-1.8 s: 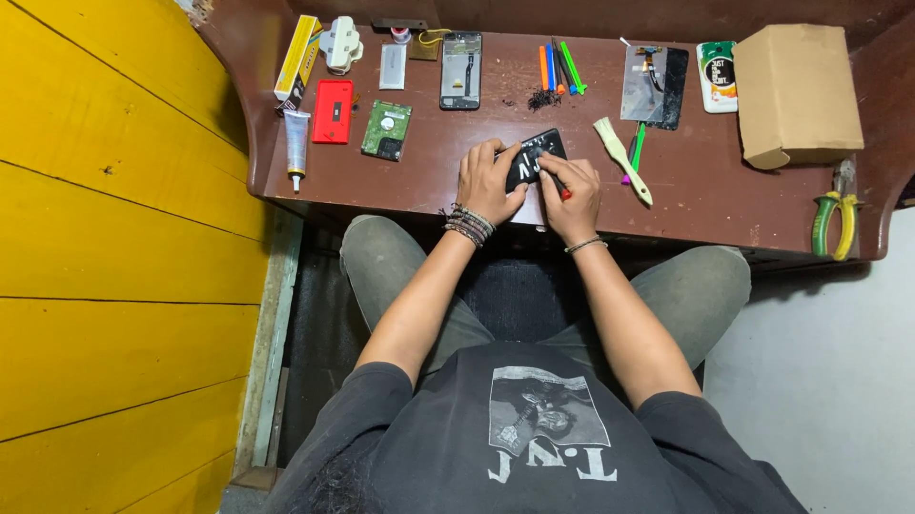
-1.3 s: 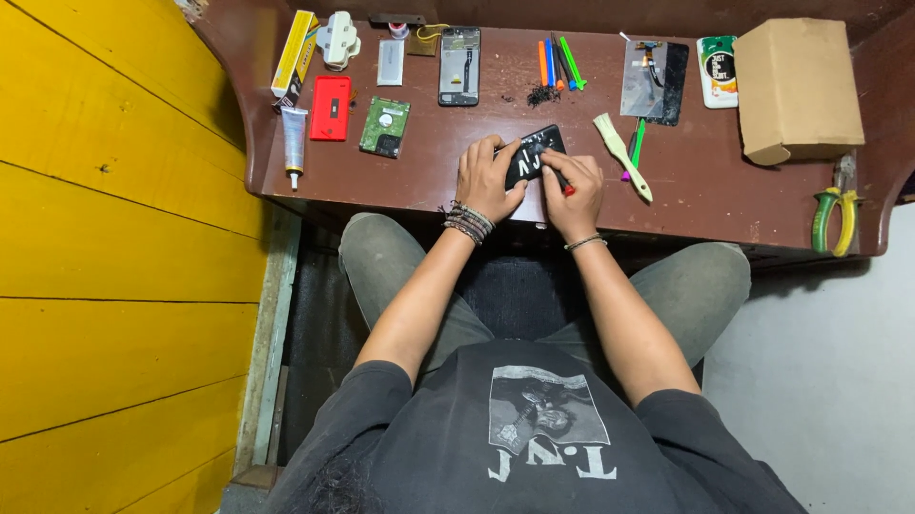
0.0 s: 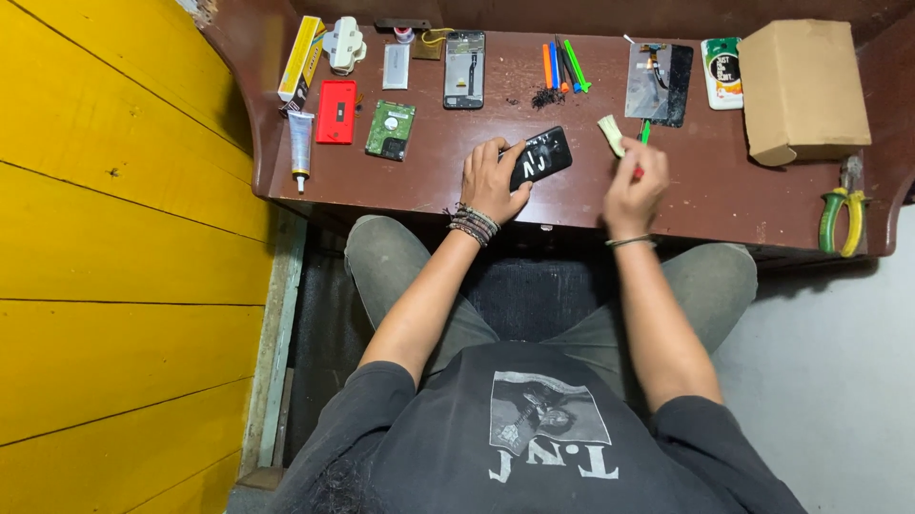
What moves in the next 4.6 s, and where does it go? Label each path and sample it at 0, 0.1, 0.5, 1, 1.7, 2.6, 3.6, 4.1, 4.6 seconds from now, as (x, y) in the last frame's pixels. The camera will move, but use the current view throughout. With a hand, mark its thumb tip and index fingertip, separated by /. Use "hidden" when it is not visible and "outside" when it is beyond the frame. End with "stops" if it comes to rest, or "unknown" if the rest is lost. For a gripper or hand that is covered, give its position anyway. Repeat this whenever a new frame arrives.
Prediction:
small red-capped screwdriver: (638, 171) (654, 154) (651, 173) (632, 179) (608, 190) (675, 165) (563, 174) stops
cream-colored brush: (619, 147) (619, 147) (630, 151) (590, 150) (573, 167) (639, 135) stops
right hand: (630, 153)/(616, 145) (651, 155)/(645, 146) (636, 189)/(655, 180) (616, 177)/(613, 166) (605, 195)/(599, 187) (666, 162)/(692, 150) (543, 167)/(540, 161) stops

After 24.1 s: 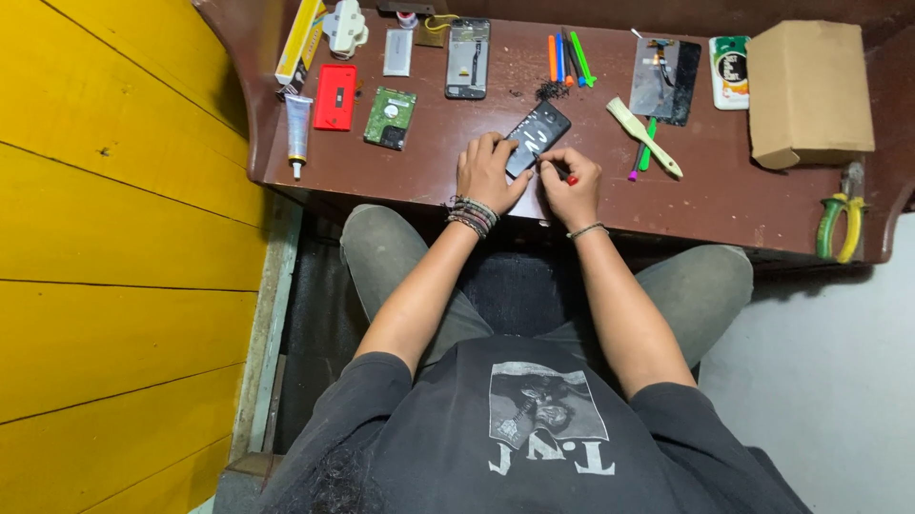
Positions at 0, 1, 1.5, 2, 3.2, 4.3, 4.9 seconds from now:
small red-capped screwdriver: (565, 171) (565, 173) (567, 175) (568, 173) (566, 171) (601, 177) (677, 182)
right hand: (545, 166)/(540, 159) (546, 167)/(543, 160) (547, 167)/(543, 161) (548, 166)/(543, 161) (547, 165)/(542, 158) (591, 150)/(589, 134) (657, 179)/(669, 167)

